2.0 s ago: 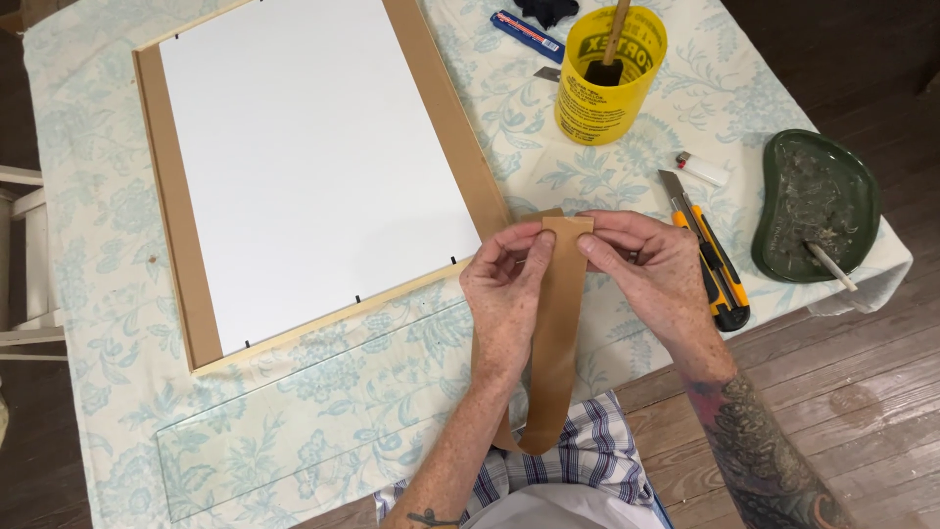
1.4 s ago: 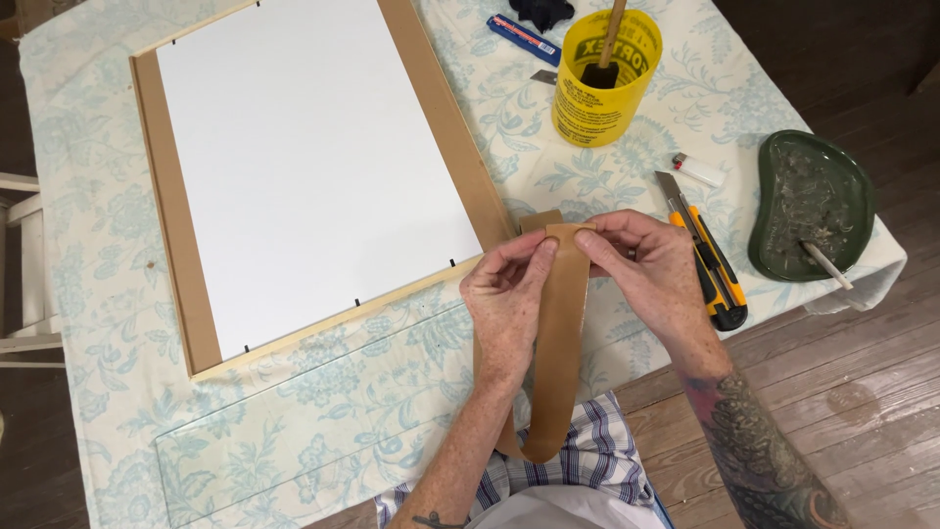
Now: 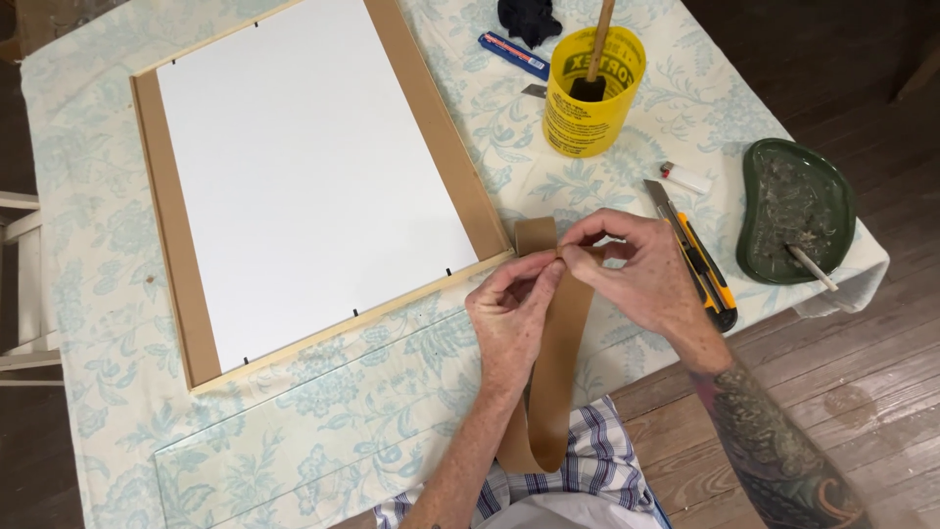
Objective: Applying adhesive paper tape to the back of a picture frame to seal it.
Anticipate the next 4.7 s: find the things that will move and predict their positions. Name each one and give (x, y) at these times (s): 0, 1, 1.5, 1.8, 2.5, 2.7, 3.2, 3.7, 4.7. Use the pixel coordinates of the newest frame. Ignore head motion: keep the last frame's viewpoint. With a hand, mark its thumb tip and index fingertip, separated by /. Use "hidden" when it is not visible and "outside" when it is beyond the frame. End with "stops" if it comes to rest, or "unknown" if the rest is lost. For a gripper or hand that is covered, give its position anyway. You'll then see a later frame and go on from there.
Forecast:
brown paper tape strip: (552, 389) (553, 389) (551, 394) (548, 378) (564, 368) (550, 373) (550, 354) (548, 357) (543, 361)
orange and black utility knife: (698, 262) (698, 262) (698, 262) (698, 262) (686, 253) (682, 252) (727, 265) (696, 247) (685, 226)
left hand: (567, 261)/(555, 248) (562, 267)/(548, 249) (560, 261)/(561, 259) (510, 271)/(513, 261) (541, 267)/(541, 259) (549, 268)/(541, 247) (541, 247)/(547, 241) (542, 242)/(549, 238) (577, 266)/(566, 242)
right hand: (560, 253)/(559, 241) (581, 250)/(580, 244) (577, 260)/(569, 254) (575, 262)/(572, 260) (666, 245)/(698, 230) (663, 258)/(695, 218) (695, 288)/(676, 229) (675, 277)/(643, 228) (661, 253)/(636, 206)

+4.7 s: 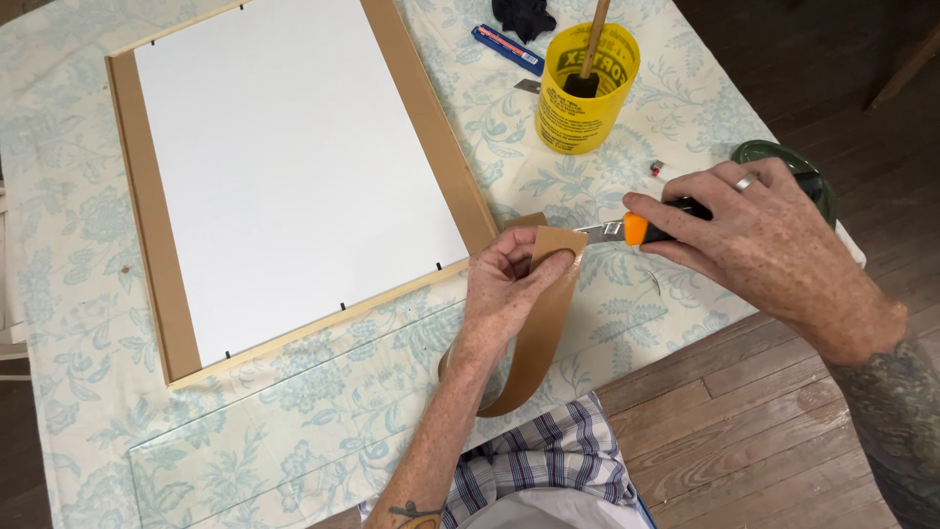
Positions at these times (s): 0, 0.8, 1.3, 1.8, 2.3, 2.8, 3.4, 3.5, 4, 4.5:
brown paper tape strip: (535, 353) (539, 352) (540, 352) (536, 351) (539, 351) (543, 351) (553, 286) (537, 282) (445, 357) (431, 385)
orange and black utility knife: (679, 219) (715, 214) (671, 231) (666, 215) (665, 204) (668, 206) (665, 239) (662, 235) (672, 279) (672, 279)
left hand: (570, 258)/(560, 234) (567, 264)/(550, 242) (577, 260)/(557, 235) (570, 260)/(554, 238) (583, 266)/(571, 243) (581, 266)/(566, 242) (502, 202)/(500, 187) (481, 207)/(481, 189) (428, 259)/(457, 278) (416, 286)/(448, 303)
right hand: (653, 246)/(630, 199) (690, 247)/(667, 186) (652, 261)/(626, 216) (647, 247)/(617, 201) (650, 233)/(613, 199) (641, 240)/(616, 196) (635, 240)/(654, 212) (636, 239)/(655, 212) (561, 228)/(534, 194) (546, 194)/(539, 188)

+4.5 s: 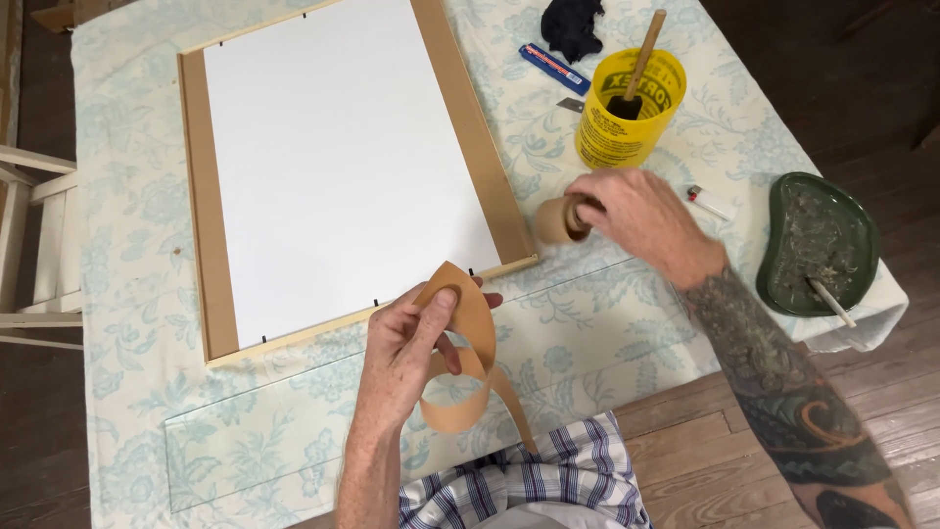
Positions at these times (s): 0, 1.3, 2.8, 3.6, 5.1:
brown paper tape strip: (463, 385) (489, 513) (431, 505) (400, 393) (379, 373)
roll of brown paper tape: (562, 219) (560, 194) stops
foam brush with wooden handle: (637, 71) (637, 71) (637, 71) (637, 71) (675, 107)
yellow plastic container: (627, 113) (627, 113) (627, 113) (627, 113) (666, 126)
left hand: (457, 289)/(484, 308) (477, 354)/(479, 319) (310, 522)/(302, 487) (236, 403)/(233, 399) (663, 177)/(647, 71)
right hand: (581, 211)/(574, 205) (478, 375)/(482, 340) (438, 361)/(421, 335) (560, 366)/(544, 341) (671, 89)/(686, 82)

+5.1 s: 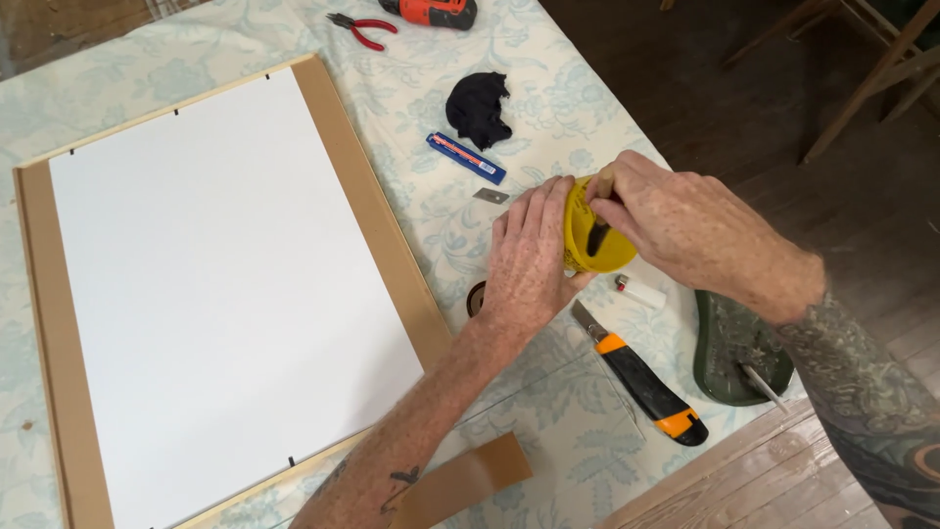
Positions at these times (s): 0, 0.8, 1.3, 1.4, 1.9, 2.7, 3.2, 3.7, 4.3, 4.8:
brown paper tape strip: (455, 485) (455, 485) (455, 485) outside (399, 520) outside outside outside outside outside
foam brush with wooden handle: (601, 223) (694, 166) (554, 415) (456, 478) outside outside (540, 478) outside outside (581, 477)
yellow plastic container: (593, 228) (589, 209) (548, 265) stops
left hand: (597, 276)/(566, 180) (618, 270)/(539, 169) outside outside outside outside outside outside outside outside
right hand: (594, 211)/(608, 197) (790, 127)/(744, 125) (612, 386)/(591, 366) (497, 425)/(482, 427) outside outside (547, 461)/(558, 453) outside outside (592, 456)/(595, 442)

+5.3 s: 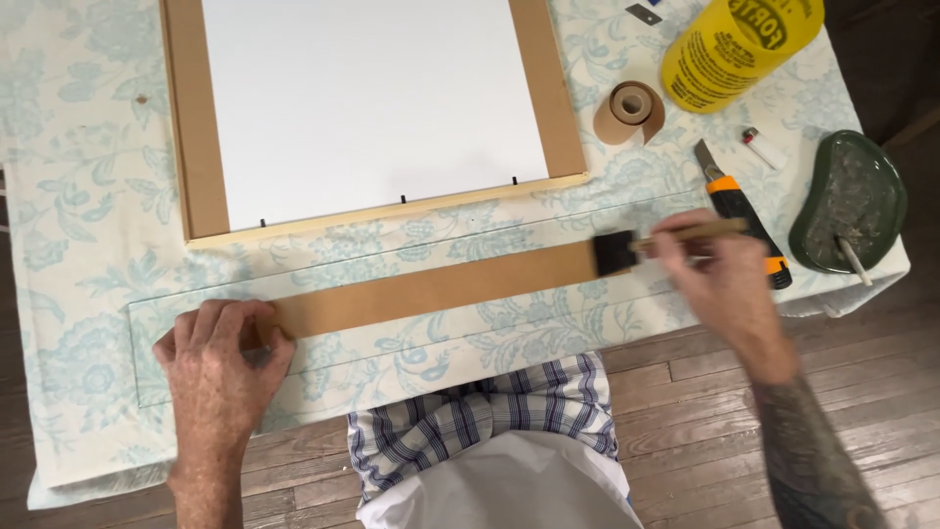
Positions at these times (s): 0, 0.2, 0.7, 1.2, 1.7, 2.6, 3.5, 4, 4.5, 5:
brown paper tape strip: (441, 288) (442, 288) (407, 297) (427, 289) (437, 280) (423, 287) (426, 285) (439, 279) (445, 274) (488, 273)
foam brush with wooden handle: (658, 242) (715, 230) (277, 336) (186, 353) (188, 333) (169, 360) outside outside stops
left hand: (276, 340)/(270, 319) (282, 334)/(267, 317) (513, 341)/(456, 308) (501, 330)/(456, 332) (497, 330)/(440, 303) (493, 337)/(442, 305) (454, 321)/(435, 296) (446, 299)/(433, 284) (450, 294)/(431, 277) (355, 302)/(327, 259)
right hand: (661, 241)/(656, 233) (728, 218)/(720, 215) (326, 309)/(325, 291) (233, 344)/(248, 316) (266, 313)/(292, 297) (229, 333)/(207, 333) outside (769, 60)/(806, 56) (625, 262)/(616, 249) (663, 239)/(661, 230)

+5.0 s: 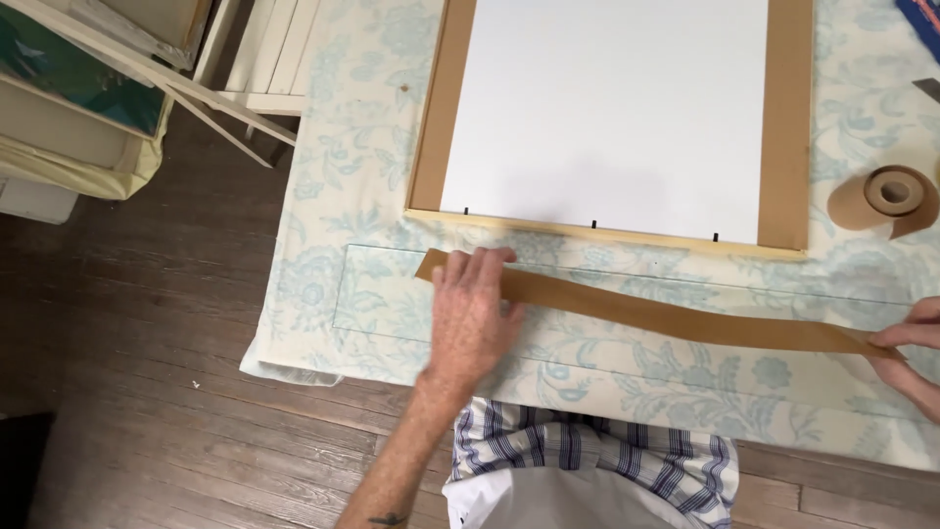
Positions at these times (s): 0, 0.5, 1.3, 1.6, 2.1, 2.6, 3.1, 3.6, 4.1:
brown paper tape strip: (646, 314) (643, 298) (572, 213) (568, 213) (576, 217) stops
left hand: (520, 301)/(511, 255) (422, 263)/(429, 227) (390, 203)/(395, 166) stops

